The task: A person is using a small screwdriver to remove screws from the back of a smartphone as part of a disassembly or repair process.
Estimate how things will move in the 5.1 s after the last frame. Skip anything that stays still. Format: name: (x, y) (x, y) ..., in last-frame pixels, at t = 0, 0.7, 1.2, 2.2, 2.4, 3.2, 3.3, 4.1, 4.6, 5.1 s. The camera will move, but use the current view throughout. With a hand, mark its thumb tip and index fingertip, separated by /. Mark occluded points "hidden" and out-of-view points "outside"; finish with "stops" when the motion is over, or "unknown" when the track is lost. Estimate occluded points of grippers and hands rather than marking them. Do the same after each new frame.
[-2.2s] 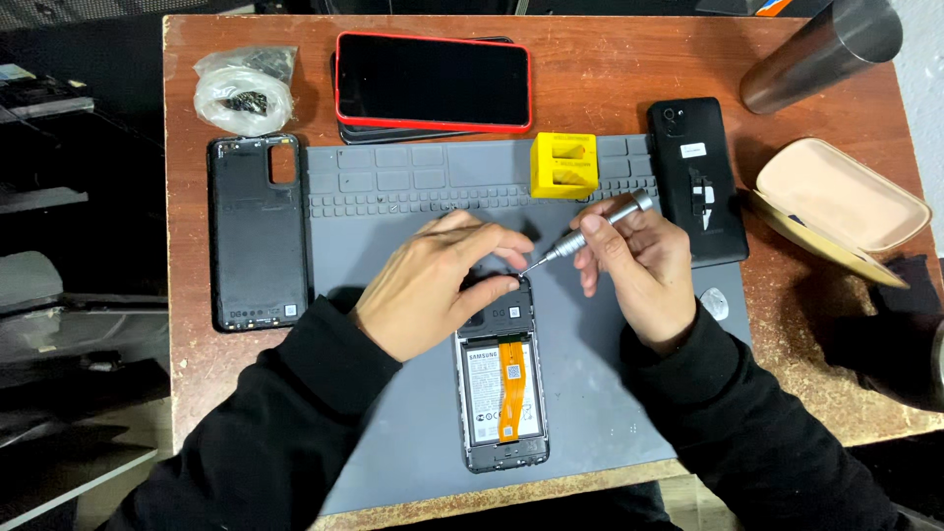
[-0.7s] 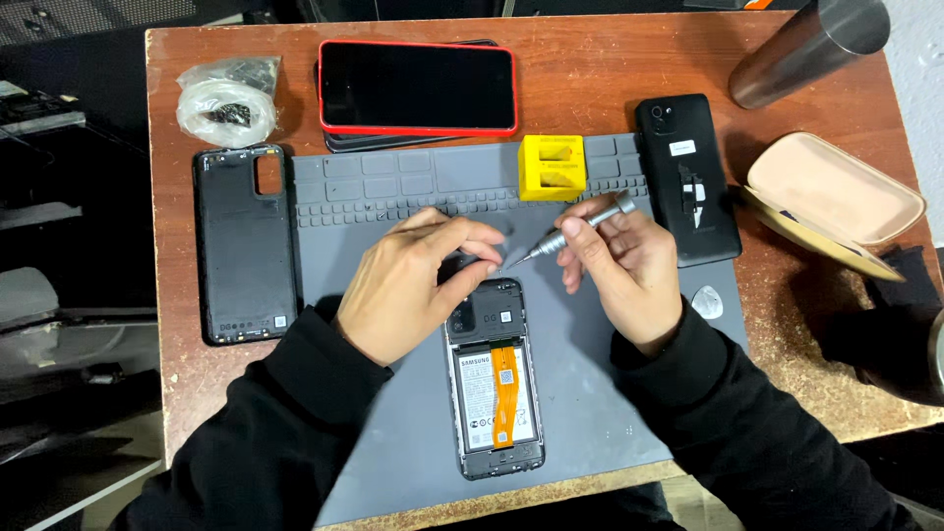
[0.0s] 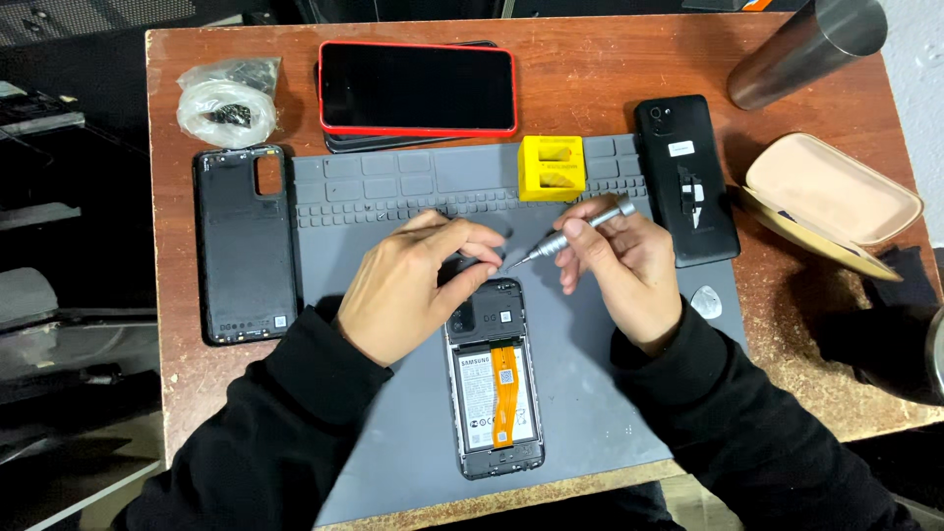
silver precision screwdriver: (572, 233) (579, 244) (578, 245) (581, 245) (582, 245) (585, 252) (584, 252) (578, 261) (565, 249) (557, 264)
left hand: (492, 266)/(497, 248) (501, 279)/(508, 261) (504, 281)/(507, 263) (507, 286)/(520, 264) (511, 286)/(521, 269) (509, 286)/(512, 265) (510, 286)/(512, 265) (521, 285)/(526, 252) (523, 279)/(523, 267) (543, 314)/(543, 240)
right hand: (571, 223)/(560, 229) (582, 230)/(570, 246) (580, 231)/(570, 249) (570, 237)/(570, 241) (570, 236)/(572, 241) (567, 248)/(577, 251) (567, 248)/(583, 255) (537, 266)/(560, 257) (531, 263)/(537, 252) (515, 277)/(535, 268)

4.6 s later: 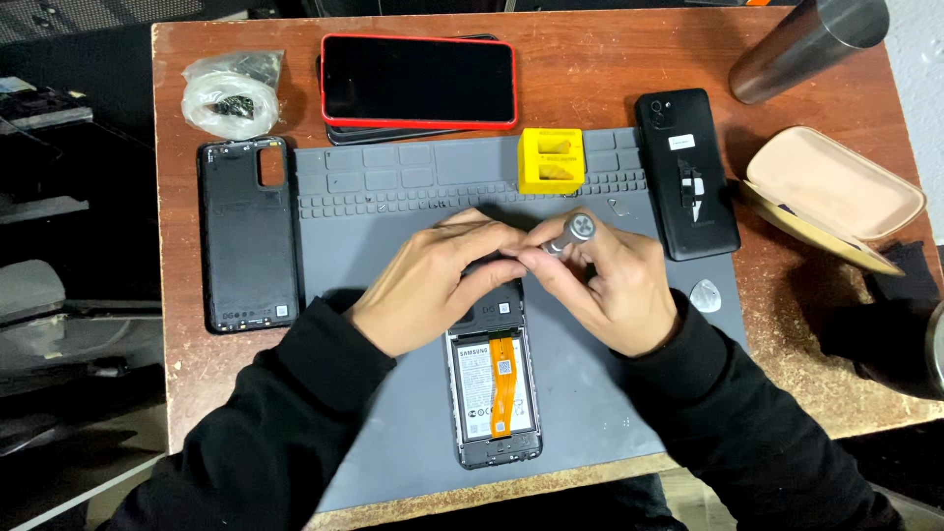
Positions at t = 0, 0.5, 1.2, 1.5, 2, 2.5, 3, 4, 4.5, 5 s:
silver precision screwdriver: (563, 240) (556, 255) (549, 246) (553, 250) (554, 251) (551, 250) (550, 257) (555, 254) (543, 252) (564, 233)
left hand: (522, 270)/(522, 258) (542, 304)/(541, 231) (537, 298)/(548, 213) (529, 282)/(545, 224) (531, 277)/(540, 223) (530, 282)/(542, 218) (532, 281)/(537, 229) (523, 281)/(532, 216) (519, 281)/(537, 208) (461, 277)/(469, 260)
right hand: (530, 254)/(536, 243) (514, 268)/(533, 259) (520, 263)/(547, 264) (521, 262)/(534, 257) (516, 272)/(537, 251) (520, 265)/(533, 260) (509, 280)/(534, 259) (510, 279)/(540, 252) (514, 275)/(533, 246) (542, 236)/(562, 229)

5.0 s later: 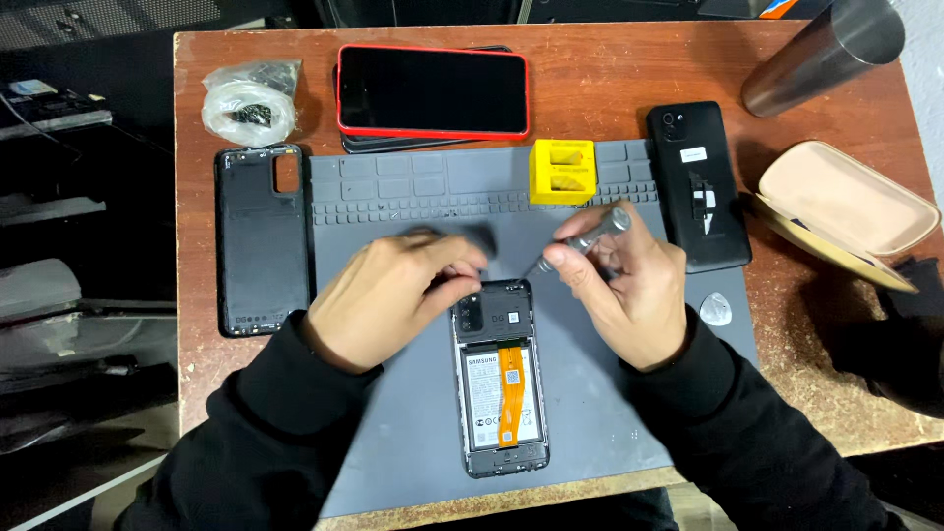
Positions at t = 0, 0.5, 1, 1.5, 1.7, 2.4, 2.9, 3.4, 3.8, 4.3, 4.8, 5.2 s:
silver precision screwdriver: (577, 245) (566, 251) (558, 253) (548, 259) (549, 259) (534, 262) (523, 259) (522, 257) (523, 257) (512, 272) stops
left hand: (473, 286)/(480, 269) (481, 309)/(484, 289) (469, 282)/(472, 263) (472, 283)/(475, 264) (472, 283)/(475, 264) (459, 291)/(465, 281) (448, 294)/(458, 287) stops
right hand: (554, 247)/(574, 241) (542, 257)/(563, 248) (536, 261)/(557, 251) (529, 268)/(543, 256) (529, 267)/(544, 256) (522, 258)/(524, 258) (513, 247)/(515, 254) (510, 244)/(512, 251) (511, 244)/(513, 252) (498, 266)/(500, 277) (493, 267)/(499, 279) (491, 274)/(497, 283)

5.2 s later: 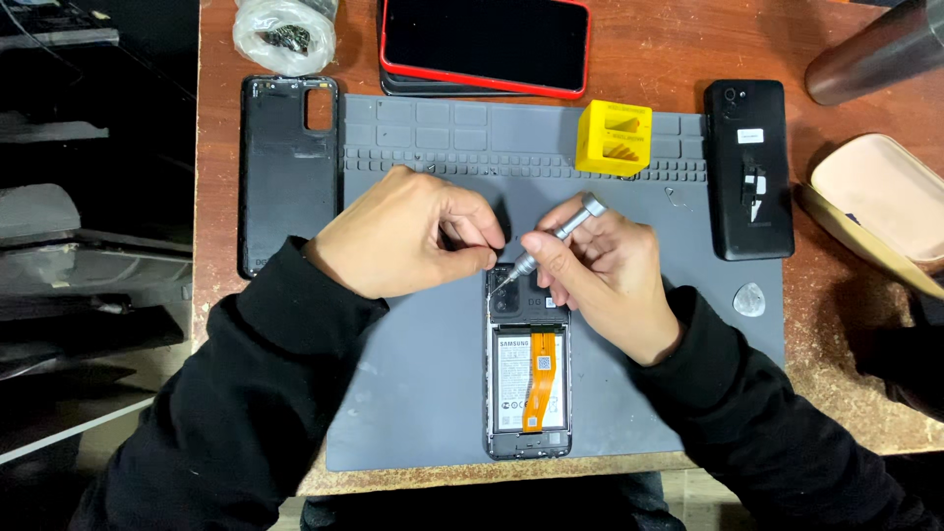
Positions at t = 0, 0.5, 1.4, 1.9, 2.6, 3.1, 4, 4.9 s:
silver precision screwdriver: (552, 243) (555, 246) (531, 274) (534, 288) (524, 279) (531, 288) (532, 295) (599, 212)
left hand: (484, 256)/(495, 248) (483, 268)/(495, 255) (521, 319)/(524, 255) (506, 313)/(518, 271) (521, 319)/(528, 248) (507, 311)/(533, 258) (507, 324)/(527, 264) (501, 225)/(508, 190)
right hand: (532, 239)/(536, 249) (530, 248)/(538, 244) (494, 296)/(517, 275) (491, 308)/(510, 280) (493, 300)/(514, 273) (491, 304)/(498, 288) (486, 321)/(506, 286) (580, 223)/(588, 203)

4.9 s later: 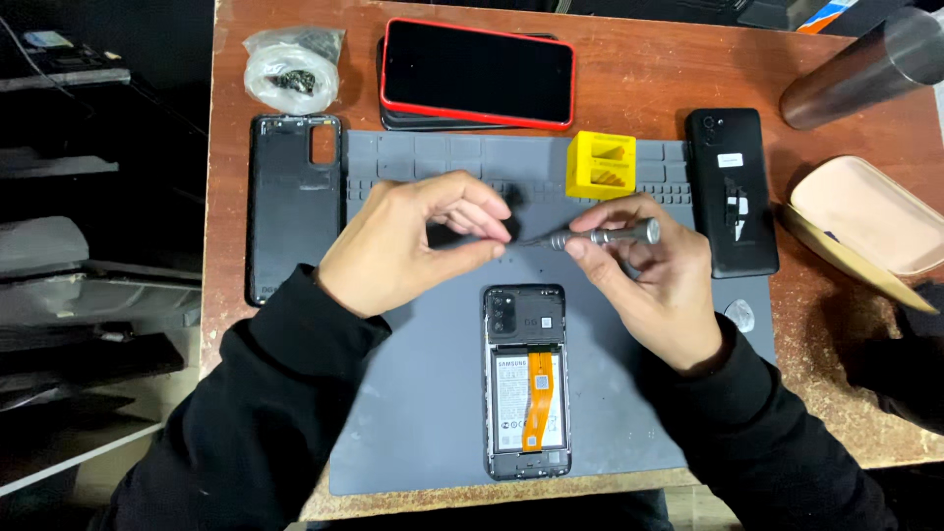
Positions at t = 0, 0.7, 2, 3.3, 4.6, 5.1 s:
silver precision screwdriver: (590, 237) (604, 241) (650, 303) (641, 320) (636, 302) (633, 307)
left hand: (498, 252)/(504, 218) (503, 259)/(500, 233) (540, 296)/(546, 274) (545, 300)/(554, 282) (598, 331)/(596, 298) (595, 329)/(595, 296)
right hand: (573, 247)/(580, 229) (582, 239)/(613, 268) (646, 299)/(631, 296) (608, 317)/(647, 299) (578, 315)/(616, 304) (570, 326)/(607, 298)

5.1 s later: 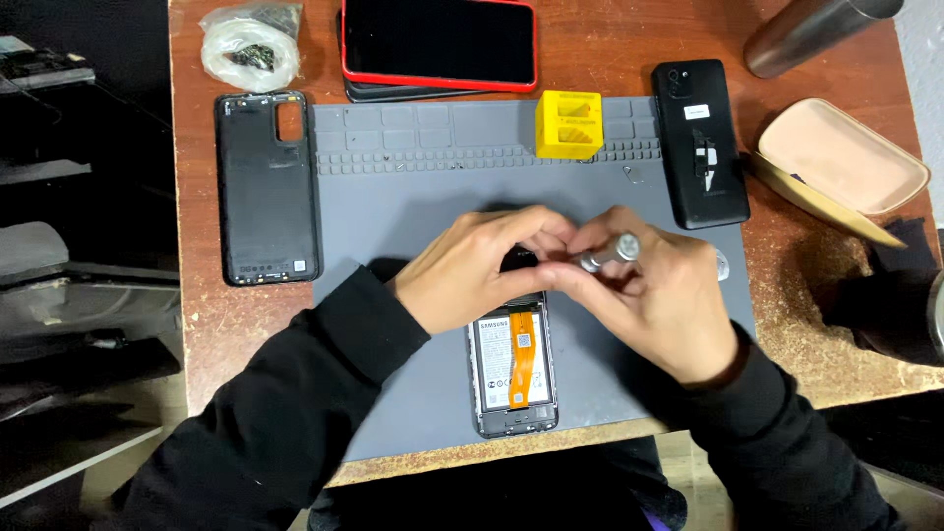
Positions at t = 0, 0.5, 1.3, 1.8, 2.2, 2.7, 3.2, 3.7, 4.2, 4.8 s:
silver precision screwdriver: (603, 257) (598, 255) (603, 262) (596, 256) (589, 262) (607, 250) (632, 226) (570, 194) (555, 198) (627, 299)
left hand: (567, 280)/(566, 248) (563, 283)/(578, 240) (557, 281)/(576, 239) (564, 304)/(572, 246) (569, 294)/(572, 240) (547, 276)/(570, 232) (513, 209)/(522, 175) (481, 189)/(489, 159) (481, 195)/(488, 170) (519, 243)/(527, 224)
right hand: (544, 280)/(579, 250) (559, 271)/(571, 249) (557, 280)/(575, 260) (547, 281)/(581, 260) (547, 285)/(578, 260) (558, 263)/(590, 252) (603, 219)/(613, 232) (550, 198)/(548, 192) (538, 204)/(534, 193) (608, 302)/(609, 284)

